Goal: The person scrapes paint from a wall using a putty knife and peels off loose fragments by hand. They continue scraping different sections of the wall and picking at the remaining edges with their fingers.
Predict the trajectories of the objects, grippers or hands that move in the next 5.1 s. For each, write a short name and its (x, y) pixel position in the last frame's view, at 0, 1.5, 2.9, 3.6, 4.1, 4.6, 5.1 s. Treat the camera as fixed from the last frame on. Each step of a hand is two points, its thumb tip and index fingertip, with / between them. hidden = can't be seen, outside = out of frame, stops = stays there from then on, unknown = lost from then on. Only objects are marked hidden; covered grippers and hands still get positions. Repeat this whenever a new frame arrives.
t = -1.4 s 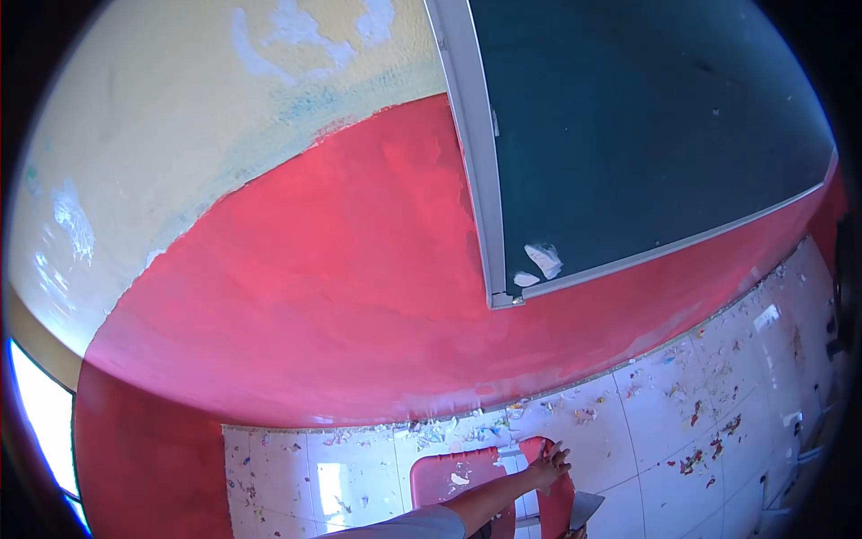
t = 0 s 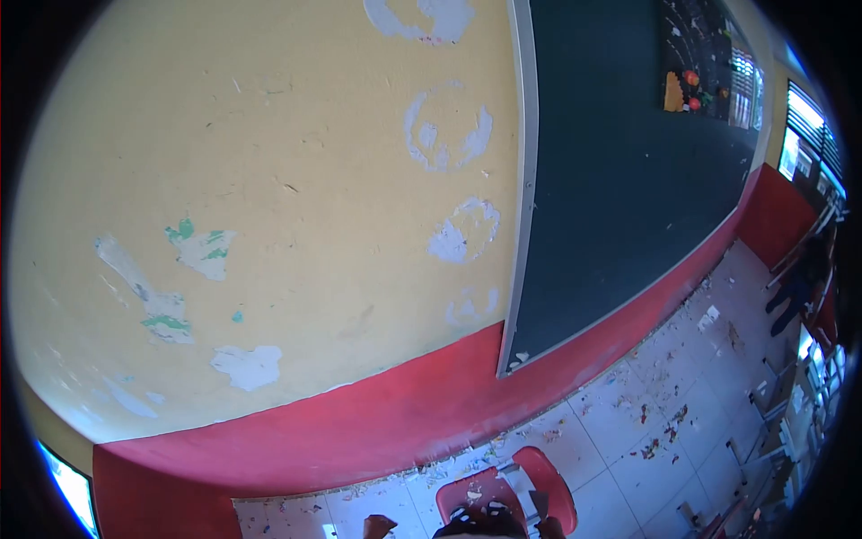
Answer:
metal putty knife with pale handle: (540, 507) (486, 403) (501, 361) (499, 365) (468, 377) (463, 385) (428, 400)
left hand: (395, 524)/(390, 524) (357, 416)/(353, 413) (419, 380)/(406, 346) (402, 370)/(383, 336) (400, 373)/(388, 337) (402, 376)/(388, 339) (395, 379)/(392, 357)
right hand: (535, 516)/(540, 517) (495, 431)/(488, 425) (517, 393)/(503, 379) (513, 394)/(502, 380) (484, 414)/(472, 393) (479, 430)/(474, 395) (468, 412)/(460, 392)

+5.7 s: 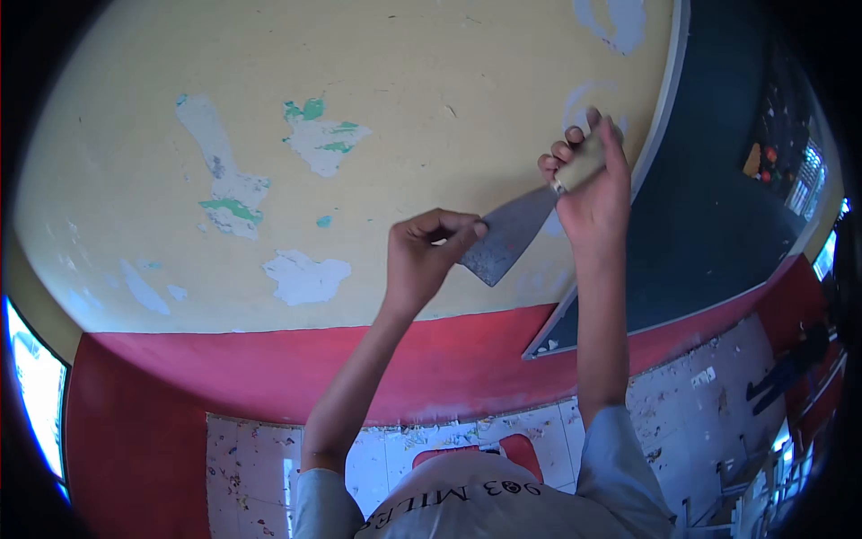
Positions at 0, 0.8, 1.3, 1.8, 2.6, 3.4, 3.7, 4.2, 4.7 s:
metal putty knife with pale handle: (528, 218) (552, 193) (548, 84) (528, 82) (570, 90) (543, 76) (536, 83) (537, 76) (516, 74)
left hand: (474, 232)/(474, 229) (442, 172)/(444, 156) (399, 128)/(392, 80) (387, 125)/(391, 85) (363, 132)/(386, 90) stops
right hand: (610, 125)/(591, 117) (642, 107)/(603, 81) (611, 0)/(625, 12) (598, 4)/(621, 8) (649, 21)/(669, 33) outside outside outside outside

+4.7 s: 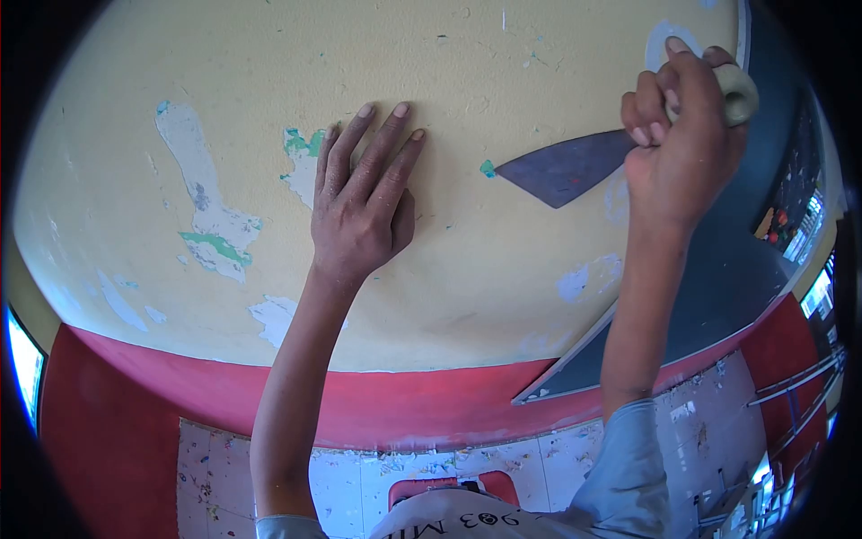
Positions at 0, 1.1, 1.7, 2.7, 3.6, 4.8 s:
metal putty knife with pale handle: (599, 154) (607, 143) (602, 147) (588, 149) (586, 132) (589, 137)
right hand: (677, 52)/(696, 60) (675, 39)/(687, 34) (684, 43)/(700, 47) (657, 29)/(682, 30) (632, 3)/outside (641, 5)/outside

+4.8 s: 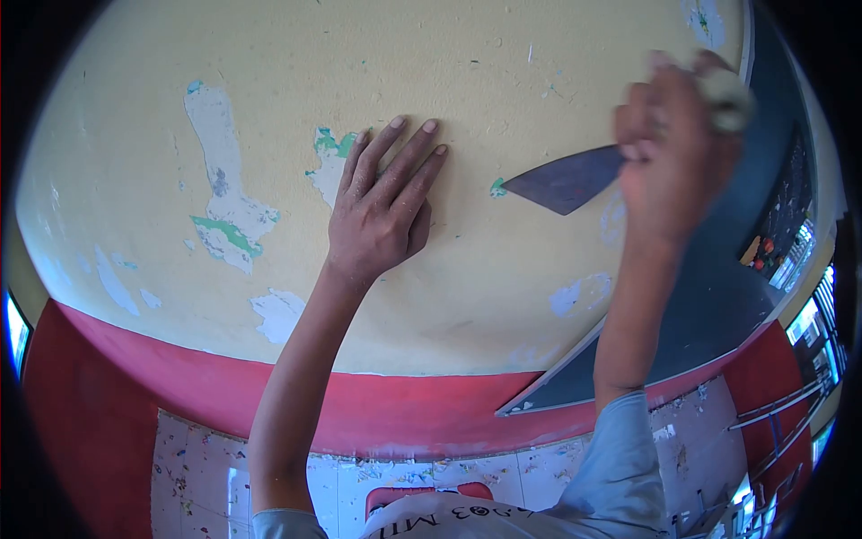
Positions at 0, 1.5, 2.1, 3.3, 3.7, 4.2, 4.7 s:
metal putty knife with pale handle: (598, 167) (599, 165) (565, 158) (556, 148) (561, 151) (547, 156) (566, 148)
right hand: (654, 61)/(679, 52) (661, 70)/(681, 65) (570, 13)/(606, 12) (564, 25)/(587, 15) (568, 32)/(594, 20) (584, 22)/(613, 11) (567, 25)/(593, 10)

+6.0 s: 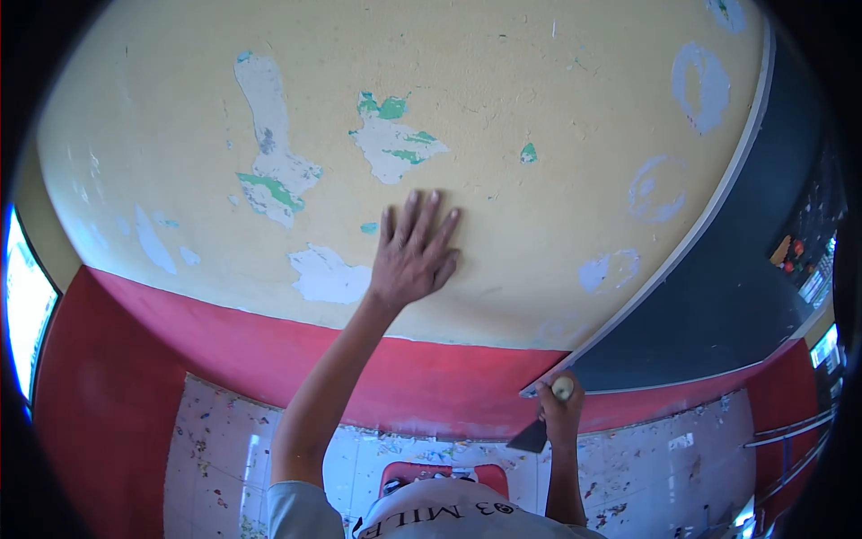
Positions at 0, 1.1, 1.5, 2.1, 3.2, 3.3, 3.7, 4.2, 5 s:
metal putty knife with pale handle: (539, 429) (525, 445) (510, 443) (532, 362) (588, 224) (591, 204) (590, 225) stops
left hand: (453, 254)/(456, 212) (445, 432)/(451, 403) (497, 453)/(508, 408) (509, 348)/(541, 329) (579, 228)/(587, 186) (582, 215)/(589, 173) (583, 228)/(591, 189) (580, 232)/(593, 194) (576, 219)/(595, 191)
right hand: (539, 384)/(550, 387) (517, 445)/(522, 436) (529, 427)/(541, 415) (560, 403)/(567, 381) (590, 274)/(592, 234) (593, 262)/(593, 223) (591, 276)/(592, 236) (594, 279)/(598, 241) (600, 271)/(600, 235)

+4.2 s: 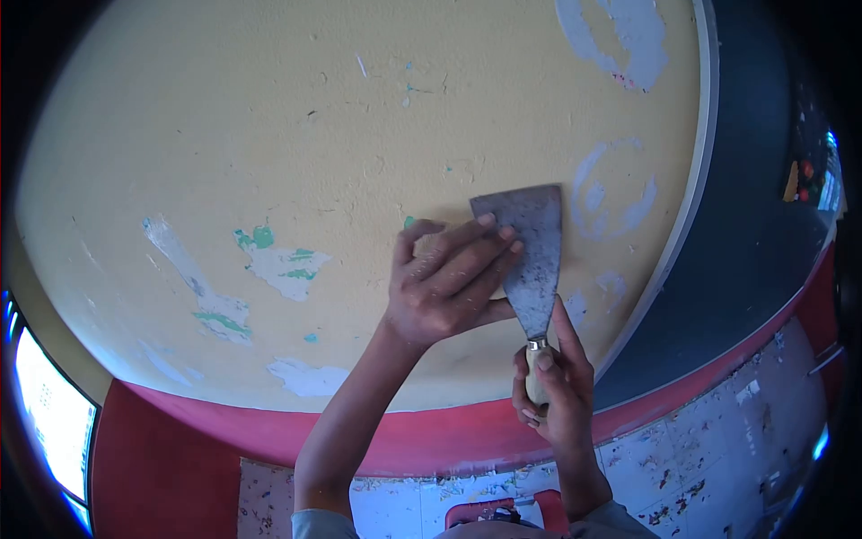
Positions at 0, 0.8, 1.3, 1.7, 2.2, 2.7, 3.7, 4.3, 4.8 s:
metal putty knife with pale handle: (532, 287) (531, 280) (558, 364) (585, 416) (493, 472) (448, 507) (519, 204) (513, 199) (506, 198)
left hand: (514, 292)/(511, 244) (508, 275)/(513, 238) (465, 275)/(469, 230) (533, 379)/(519, 323) (388, 433)/(403, 437) (401, 489)/(409, 485) (495, 213)/(483, 160) (492, 208)/(476, 155) (473, 199)/(468, 147)
right hand: (538, 350)/(546, 291) (542, 341)/(546, 282) (572, 412)/(572, 358) (583, 472)/(602, 414) (516, 520)/(517, 481) (476, 537)/(468, 511) (548, 298)/(549, 214) (540, 294)/(543, 213) (530, 295)/(536, 217)

